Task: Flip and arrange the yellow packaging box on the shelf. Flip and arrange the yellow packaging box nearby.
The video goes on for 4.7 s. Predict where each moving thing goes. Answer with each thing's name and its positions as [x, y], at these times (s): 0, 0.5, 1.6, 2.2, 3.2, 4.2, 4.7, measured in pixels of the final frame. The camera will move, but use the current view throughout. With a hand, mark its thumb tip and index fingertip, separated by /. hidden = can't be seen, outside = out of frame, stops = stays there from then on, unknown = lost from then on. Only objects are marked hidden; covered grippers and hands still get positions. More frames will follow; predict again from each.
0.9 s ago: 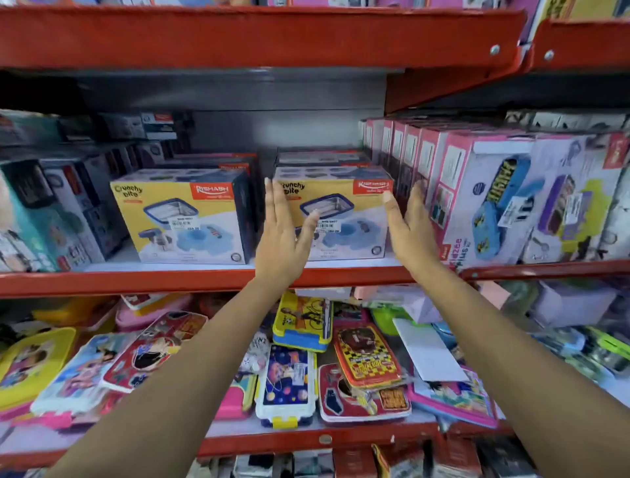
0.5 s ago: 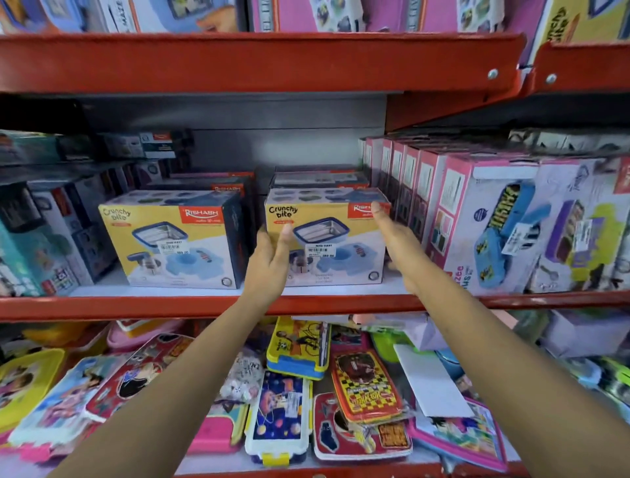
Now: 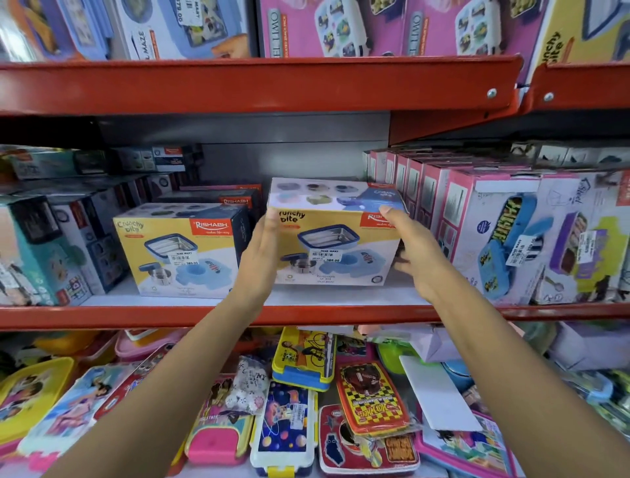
yellow and purple Crunchy Bite box: [182, 251] [182, 251] [182, 251] [182, 251] [177, 253] [159, 225] [170, 231]
left hand: [276, 205]/[283, 207] [299, 234]/[283, 206] [295, 282]/[273, 241] [296, 277]/[278, 248] [149, 250]/[126, 234] [73, 207]/[121, 222] [130, 264]/[117, 218]
right hand: [378, 209]/[377, 219] [381, 230]/[383, 215] [356, 278]/[386, 222] [353, 277]/[392, 231] [195, 251]/[242, 240] [205, 229]/[215, 224] [203, 215]/[217, 222]

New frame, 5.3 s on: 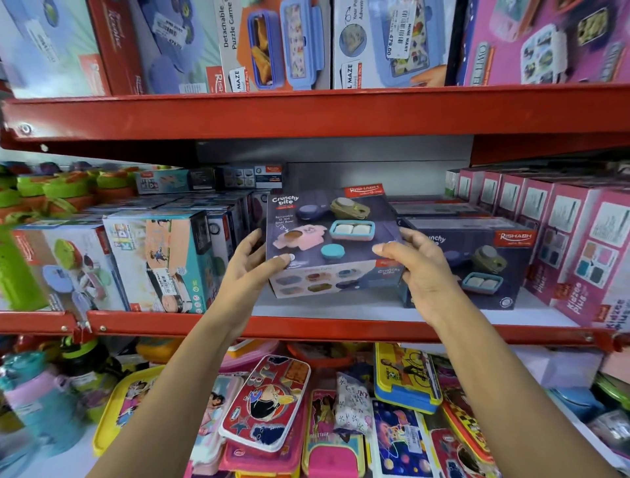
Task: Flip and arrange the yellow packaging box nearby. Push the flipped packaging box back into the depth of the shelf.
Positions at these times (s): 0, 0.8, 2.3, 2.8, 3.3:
yellow and purple Crunchy Bite box: [333, 239] [326, 256] [319, 274] stops
left hand: [290, 261]/[268, 231] [280, 284]/[264, 239] [288, 290]/[249, 252] [394, 332]/[360, 286] [463, 282]/[407, 256]
right hand: [370, 249]/[381, 229] [358, 281]/[376, 262] [359, 287]/[378, 259] [446, 311]/[480, 273] [499, 285]/[534, 249]

